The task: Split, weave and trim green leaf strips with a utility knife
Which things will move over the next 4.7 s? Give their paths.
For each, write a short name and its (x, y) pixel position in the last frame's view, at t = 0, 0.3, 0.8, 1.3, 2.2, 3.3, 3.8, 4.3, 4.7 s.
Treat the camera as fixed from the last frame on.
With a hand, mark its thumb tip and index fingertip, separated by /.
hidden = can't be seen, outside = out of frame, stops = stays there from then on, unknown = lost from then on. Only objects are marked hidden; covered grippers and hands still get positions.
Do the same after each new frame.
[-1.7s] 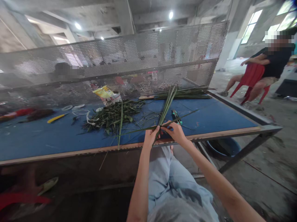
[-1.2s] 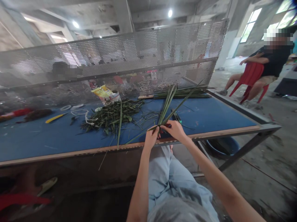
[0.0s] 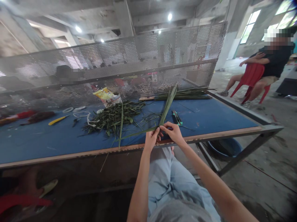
woven green leaf strip: (159, 128) (162, 129) (164, 130) (166, 130) (161, 126) (166, 125) (166, 124) stops
left hand: (161, 127)/(161, 133) (159, 128)/(165, 132) (164, 129)/(165, 133) (167, 131)/(164, 135) (162, 128)/(160, 131) (168, 128)/(167, 131) (168, 127)/(166, 131) (169, 128)/(165, 132) (165, 125)/(165, 128)
right hand: (162, 126)/(163, 130) (165, 126)/(166, 131) (166, 127)/(165, 132) (172, 118)/(170, 119) (169, 124)/(171, 132) (165, 122)/(165, 126) (167, 122)/(168, 127) (167, 122)/(166, 125) (168, 127)/(163, 125)

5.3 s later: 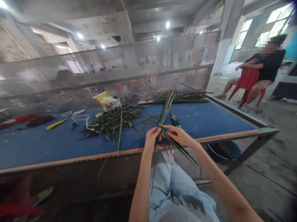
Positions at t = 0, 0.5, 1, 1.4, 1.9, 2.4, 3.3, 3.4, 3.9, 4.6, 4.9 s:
right hand: (169, 134)/(161, 127) (166, 134)/(161, 128) (167, 133)/(163, 129) (166, 131)/(163, 131) (164, 129)/(164, 127) (167, 127)/(166, 130) (161, 130)/(162, 129) (162, 130)/(163, 129) (165, 129)/(162, 130) (165, 128)/(162, 130) (163, 127)/(161, 127)

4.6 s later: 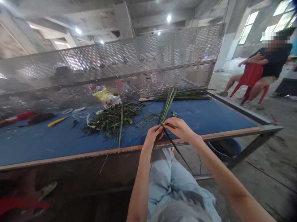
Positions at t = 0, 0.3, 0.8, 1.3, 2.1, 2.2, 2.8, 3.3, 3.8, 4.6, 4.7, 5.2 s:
left hand: (163, 127)/(164, 131) (162, 127)/(163, 130) (166, 129)/(166, 131) (167, 129)/(166, 132) (167, 130)/(165, 135) (168, 130)/(165, 135) (168, 130)/(166, 137) (166, 129)/(165, 136) stops
right hand: (165, 126)/(163, 127) (164, 124)/(162, 125) (165, 126)/(164, 128) (165, 126)/(166, 130) (166, 127)/(166, 129) (166, 127)/(166, 129) (167, 127)/(171, 132) (171, 125)/(168, 124) (174, 123)/(172, 123) (166, 124)/(164, 125) (166, 124)/(163, 125) (166, 124)/(166, 120)

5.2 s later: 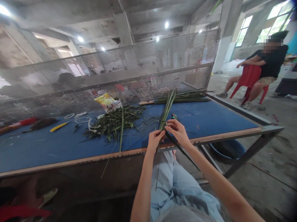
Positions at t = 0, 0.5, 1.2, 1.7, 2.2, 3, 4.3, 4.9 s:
left hand: (165, 131)/(165, 137) (166, 131)/(166, 136) (165, 130)/(164, 137) (162, 127)/(163, 135) (162, 128)/(163, 131) (162, 129)/(162, 128) (163, 129)/(164, 130) (162, 129)/(162, 132)
right hand: (166, 127)/(167, 123) (168, 126)/(167, 123) (167, 129)/(163, 124) (169, 134)/(164, 128) (168, 136)/(164, 129) (167, 132)/(164, 132) (167, 130)/(166, 135) (168, 134)/(164, 128)

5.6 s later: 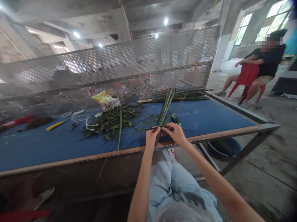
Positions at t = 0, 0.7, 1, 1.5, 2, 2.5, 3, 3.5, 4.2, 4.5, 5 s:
left hand: (161, 127)/(162, 129) (163, 128)/(164, 130) (162, 128)/(164, 131) (164, 131)/(167, 135) (165, 128)/(166, 133) (165, 131)/(163, 134) (161, 128)/(160, 132) (161, 129)/(161, 132) (167, 132)/(166, 135) (167, 131)/(165, 134) (161, 128)/(162, 130)
right hand: (163, 128)/(164, 129) (164, 128)/(165, 131) (165, 127)/(167, 131) (166, 131)/(168, 135) (171, 121)/(168, 127) (181, 109)/(170, 119) (171, 121)/(165, 126) (167, 126)/(171, 130) (165, 125)/(164, 130) (166, 125)/(163, 128) (166, 132)/(160, 127)

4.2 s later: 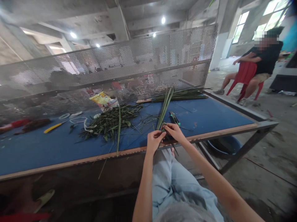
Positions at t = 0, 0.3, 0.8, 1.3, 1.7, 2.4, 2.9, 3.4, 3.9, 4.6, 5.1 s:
woven green leaf strip: (163, 129) (163, 128) (160, 127) (159, 125) (156, 112) (155, 109) (154, 111) (157, 111) stops
black and green utility knife: (174, 118) (174, 118) (174, 118) (174, 118) (174, 115) (173, 112) (169, 98) (163, 107) (165, 107) stops
left hand: (166, 132)/(165, 135) (166, 131)/(164, 134) (160, 128)/(161, 130) (160, 125)/(160, 127) (156, 110)/(156, 113) (155, 107)/(157, 109) (153, 109)/(156, 111) (157, 110)/(160, 112) stops
right hand: (164, 126)/(163, 130) (165, 125)/(162, 128) (165, 132)/(159, 127) (166, 134)/(159, 125) (160, 119)/(155, 110) (168, 116)/(173, 116) (166, 107)/(170, 111) (163, 112)/(160, 116) stops

